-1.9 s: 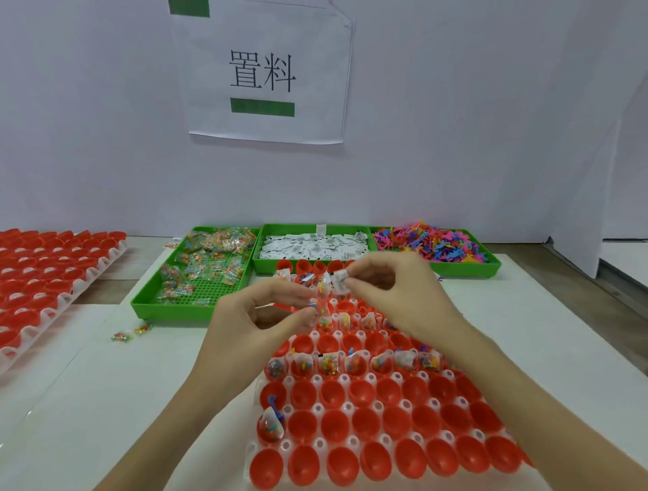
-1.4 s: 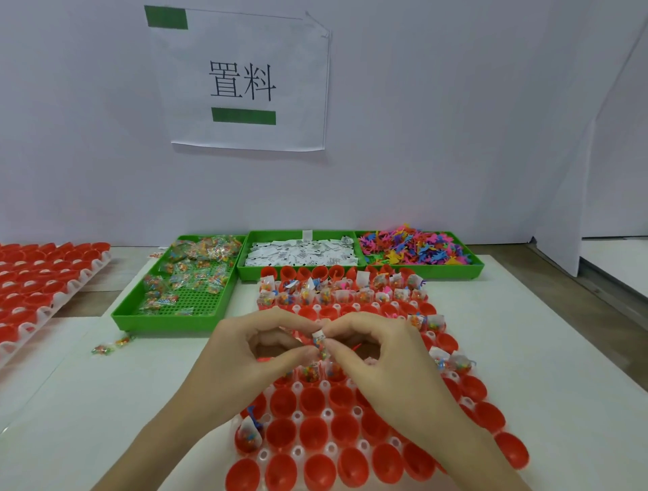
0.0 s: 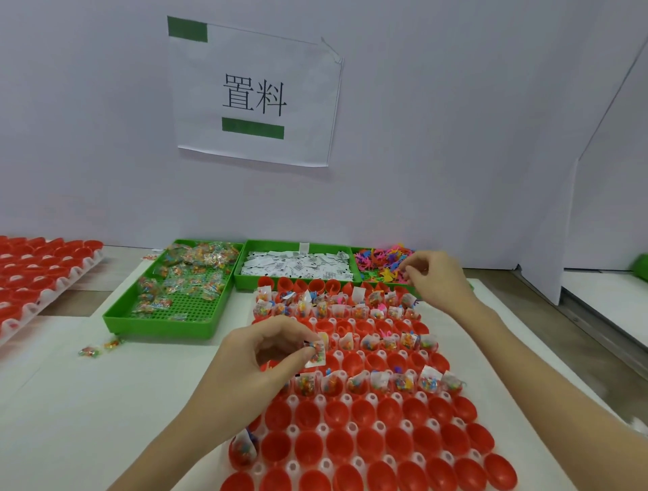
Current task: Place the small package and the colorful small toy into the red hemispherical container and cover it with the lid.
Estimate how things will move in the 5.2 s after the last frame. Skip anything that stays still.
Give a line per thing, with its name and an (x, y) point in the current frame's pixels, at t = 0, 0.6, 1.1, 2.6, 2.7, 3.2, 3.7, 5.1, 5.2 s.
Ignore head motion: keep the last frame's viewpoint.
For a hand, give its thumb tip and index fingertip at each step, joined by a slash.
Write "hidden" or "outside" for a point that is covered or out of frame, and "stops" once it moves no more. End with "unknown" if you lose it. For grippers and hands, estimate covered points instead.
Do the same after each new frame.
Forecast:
clear candy packet: (318, 351) (309, 345) (311, 348) (274, 449) (275, 446) hidden hidden (275, 450) (275, 450)
small white sachet: (316, 355) (308, 348) (310, 352) (270, 455) (272, 452) hidden hidden (276, 445) (276, 445)
small blue plastic toy: hidden hidden hidden (279, 424) (280, 421) (278, 442) (278, 439) (280, 433) (280, 433)
left hand: (312, 353)/(318, 344) (303, 347)/(307, 336) (306, 348)/(312, 340) (280, 450)/(270, 432) (280, 450)/(270, 429) (283, 458)/(274, 440) (278, 470)/(277, 451) (169, 342)/(184, 333) (165, 335)/(182, 329)
right hand: (410, 266)/(401, 267) (403, 266)/(400, 267) (424, 268)/(422, 261) (287, 439)/(276, 423) (287, 440)/(278, 422) (281, 446)/(281, 444) (276, 449)/(275, 441) (347, 312)/(339, 318) (345, 289)/(337, 289)

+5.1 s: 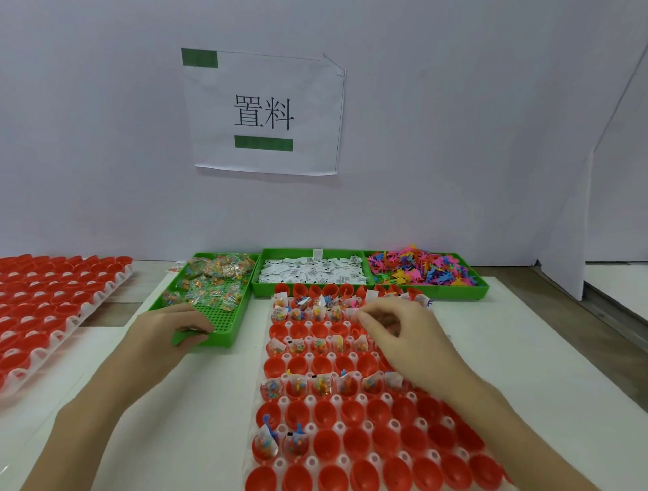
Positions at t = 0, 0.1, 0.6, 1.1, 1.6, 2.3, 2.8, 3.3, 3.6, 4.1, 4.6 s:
clear candy packet: hidden hidden hidden hidden hidden (277, 313) (326, 337) (349, 361) (343, 356) (321, 330) (319, 337)
small white sachet: hidden hidden hidden hidden (349, 266) (349, 255) (346, 334) (349, 357) (343, 349) (317, 324) (316, 331)
left hand: (195, 347)/(208, 338) (191, 341)/(206, 335) (247, 320)/(250, 318) (249, 336)/(260, 323) (265, 320)/(268, 319) (272, 325)/(276, 321) (321, 339)/(319, 331) (337, 362)/(339, 350) (334, 356)/(334, 344) (316, 339)/(323, 312) (313, 340)/(324, 321)
right hand: (359, 314)/(351, 321) (356, 292)/(348, 293) (344, 281)/(344, 280) (343, 282)/(346, 280) (351, 270)/(355, 267) (349, 256)/(352, 259) (339, 346)/(338, 344) (338, 360)/(334, 359) (351, 359)/(345, 343) (398, 312)/(379, 308) (441, 273)/(427, 268)

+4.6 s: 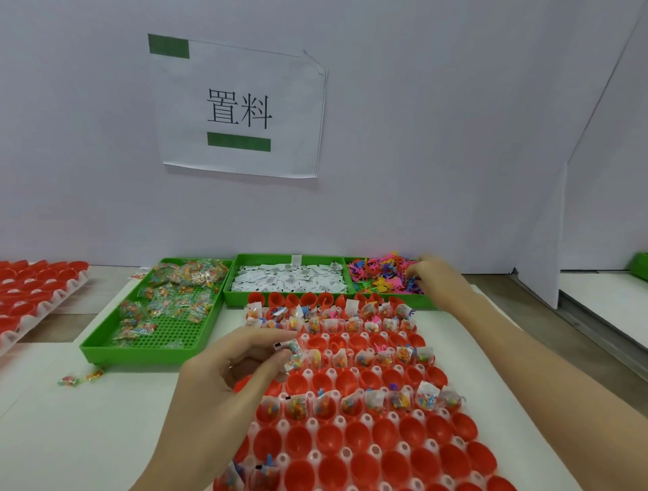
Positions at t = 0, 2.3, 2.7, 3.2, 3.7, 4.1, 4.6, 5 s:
clear candy packet: (292, 358) (304, 475) (305, 479) (304, 478) (300, 481) stops
small white sachet: (289, 352) (304, 470) (306, 475) (307, 473) (300, 478) stops
right hand: (423, 281)/(409, 276) (299, 480)/(299, 472) (306, 471)/(309, 470) (304, 444)/(310, 447) (397, 329)/(383, 338) (391, 333)/(377, 344) (385, 336)/(372, 349) (382, 339)/(369, 352)

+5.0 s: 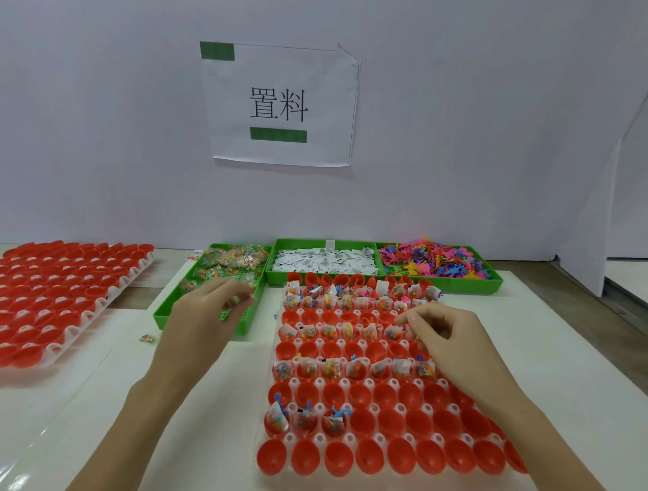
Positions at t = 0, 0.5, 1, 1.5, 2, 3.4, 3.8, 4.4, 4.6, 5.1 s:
clear candy packet: (246, 298) (302, 312) (296, 299) (306, 313) (343, 355) (338, 361) (333, 359) (330, 355) (331, 350) (355, 357)
small white sachet: hidden hidden hidden (357, 264) (344, 347) (339, 358) (334, 356) (331, 351) (332, 348) (359, 356)
small blue plastic toy: hidden hidden hidden hidden hidden hidden hidden (434, 267) (439, 251) (375, 357)
left hand: (247, 307)/(251, 298) (298, 318)/(294, 310) (288, 302)/(284, 298) (297, 315)/(300, 302) (342, 357)/(337, 351) (336, 362)/(333, 353) (332, 357)/(328, 350) (325, 355)/(325, 348) (329, 351)/(327, 342) (353, 361)/(349, 348)
right hand: (409, 313)/(397, 324) (375, 261)/(372, 261) (368, 271)/(375, 267) (352, 262)/(360, 263) (351, 346)/(345, 349) (468, 267)/(451, 263) (445, 274)/(439, 269) (440, 262)/(445, 266) (443, 250)/(445, 255) (383, 351)/(378, 358)

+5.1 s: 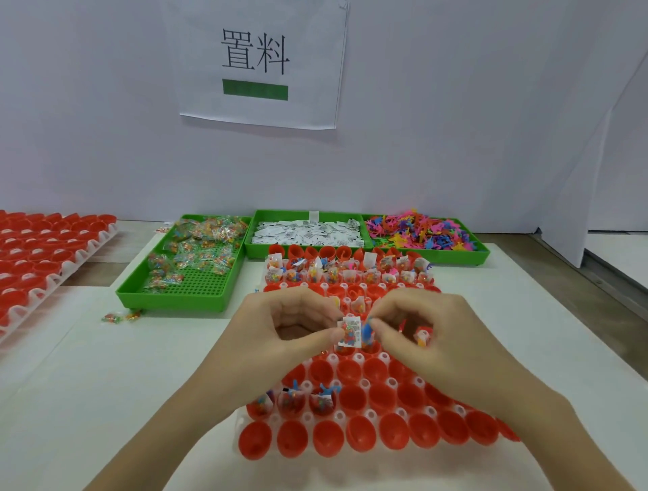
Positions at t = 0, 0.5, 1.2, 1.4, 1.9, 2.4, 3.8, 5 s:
clear candy packet: (346, 332) (346, 348) (353, 396) stops
small white sachet: (350, 331) (349, 347) (355, 390) (353, 392) stops
small blue plastic toy: (367, 331) (351, 334) (354, 383) stops
clear candy packet: hidden hidden hidden hidden hidden hidden (191, 281) (273, 271)
left hand: (344, 336)/(340, 322) (346, 350)/(339, 337) (358, 398)/(345, 382) (357, 403)/(349, 386) (355, 395)/(352, 392) (349, 382)/(339, 366) (195, 284)/(194, 284) (271, 281)/(265, 271)
right hand: (375, 324)/(371, 333) (361, 334)/(354, 343) (360, 397)/(360, 389) (361, 397)/(362, 393) (353, 404)/(361, 396) (387, 323)/(370, 331) (414, 300)/(394, 300) (348, 233)/(347, 236)

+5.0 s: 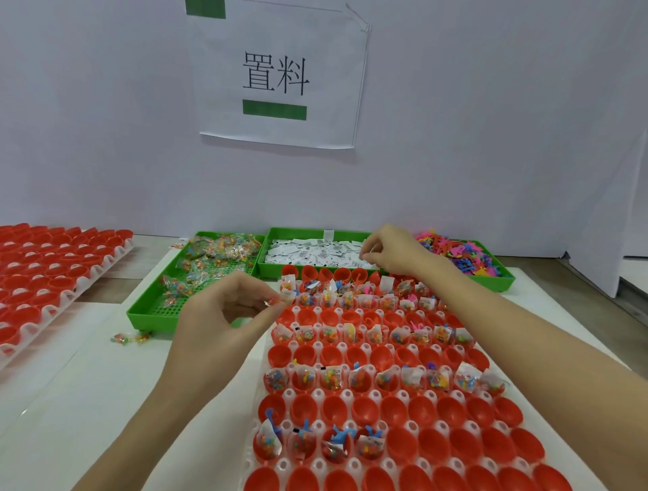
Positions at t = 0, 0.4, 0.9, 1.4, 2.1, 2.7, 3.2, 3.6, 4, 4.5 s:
clear candy packet: (287, 299) (286, 304) (289, 312) (292, 315) (336, 354) (334, 353) (329, 349) (329, 352) (327, 349) (325, 347)
small white sachet: hidden hidden hidden (372, 246) (348, 352) (335, 349) (330, 346) (331, 349) (329, 346) (326, 344)
left hand: (284, 309)/(278, 299) (294, 317)/(296, 292) (296, 322)/(301, 300) (297, 324)/(298, 305) (336, 354)/(335, 343) (335, 349)/(335, 333) (331, 346)/(327, 336) stops
right hand: (364, 255)/(362, 257) (360, 266)/(361, 264) (371, 261)/(373, 264) (379, 247)/(381, 247) (354, 361)/(357, 362) (417, 259)/(407, 262) (430, 259)/(428, 261) (456, 248)/(445, 254) (449, 248)/(452, 259) (455, 263)/(448, 259)

